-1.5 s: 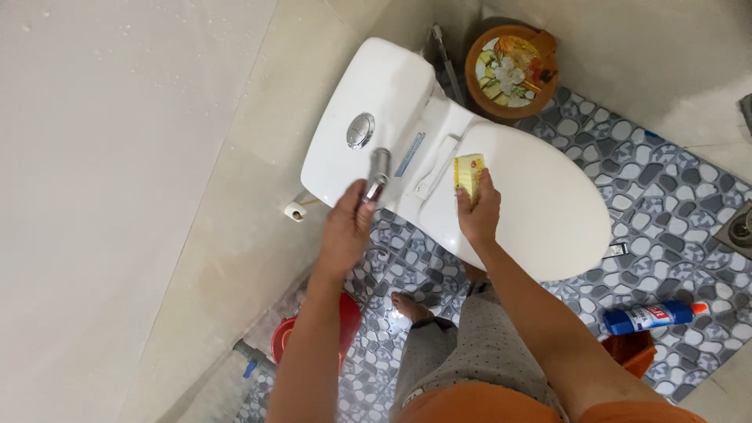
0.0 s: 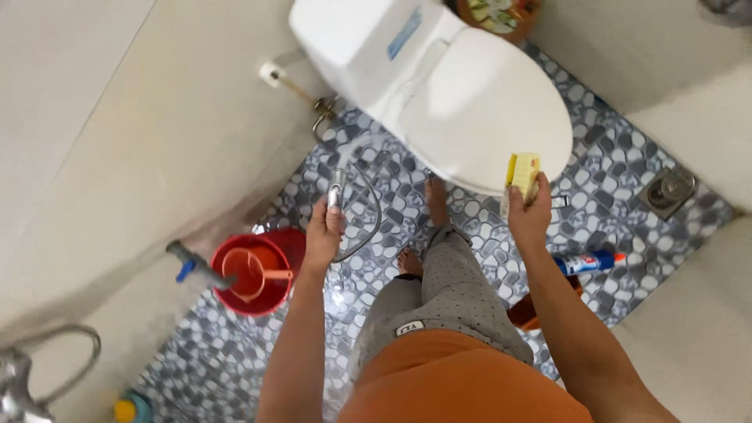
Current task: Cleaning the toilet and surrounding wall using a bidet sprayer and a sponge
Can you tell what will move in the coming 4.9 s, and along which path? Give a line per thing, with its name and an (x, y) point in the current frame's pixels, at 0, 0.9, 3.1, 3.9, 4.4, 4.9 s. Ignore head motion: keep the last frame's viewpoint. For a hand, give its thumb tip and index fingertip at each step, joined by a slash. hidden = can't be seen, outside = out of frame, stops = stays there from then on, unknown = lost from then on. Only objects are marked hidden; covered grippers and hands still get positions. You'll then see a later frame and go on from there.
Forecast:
chrome bidet sprayer: (336, 194) (197, 292) hidden (164, 226) (168, 125) (140, 66)
yellow sponge: (522, 179) (457, 177) (518, 80) outside outside outside
left hand: (334, 207)/(335, 200) (235, 288)/(239, 280) unknown
right hand: (514, 188)/(541, 172) (447, 203)/(468, 169) (516, 103)/(529, 72) (395, 16)/outside outside outside

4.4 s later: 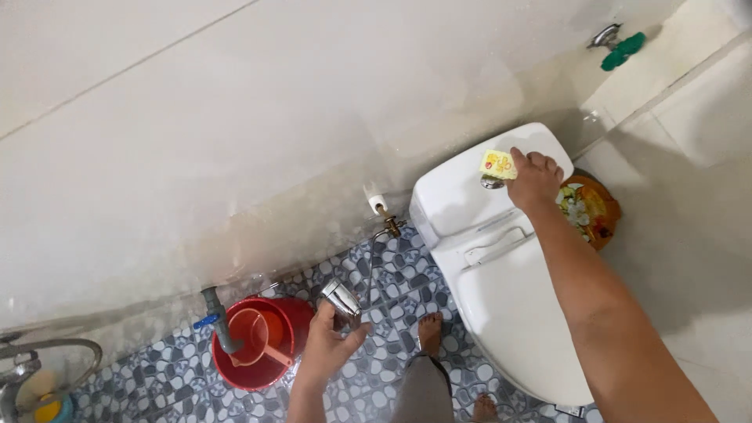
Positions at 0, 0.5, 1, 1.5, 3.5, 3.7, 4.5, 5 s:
chrome bidet sprayer: (342, 301) (336, 227) (350, 212) (360, 211) hidden hidden (429, 216) (429, 216)
yellow sponge: (501, 165) (483, 155) (478, 169) (460, 168) hidden (532, 185) stops
left hand: (367, 325)/(354, 309) (371, 241)/(358, 227) (373, 214)/(359, 212) (379, 212)/(371, 214) unknown
right hand: (506, 181)/(515, 148) (485, 170)/(490, 134) (485, 182)/(475, 153) (465, 182)/(450, 161) outside outside outside outside

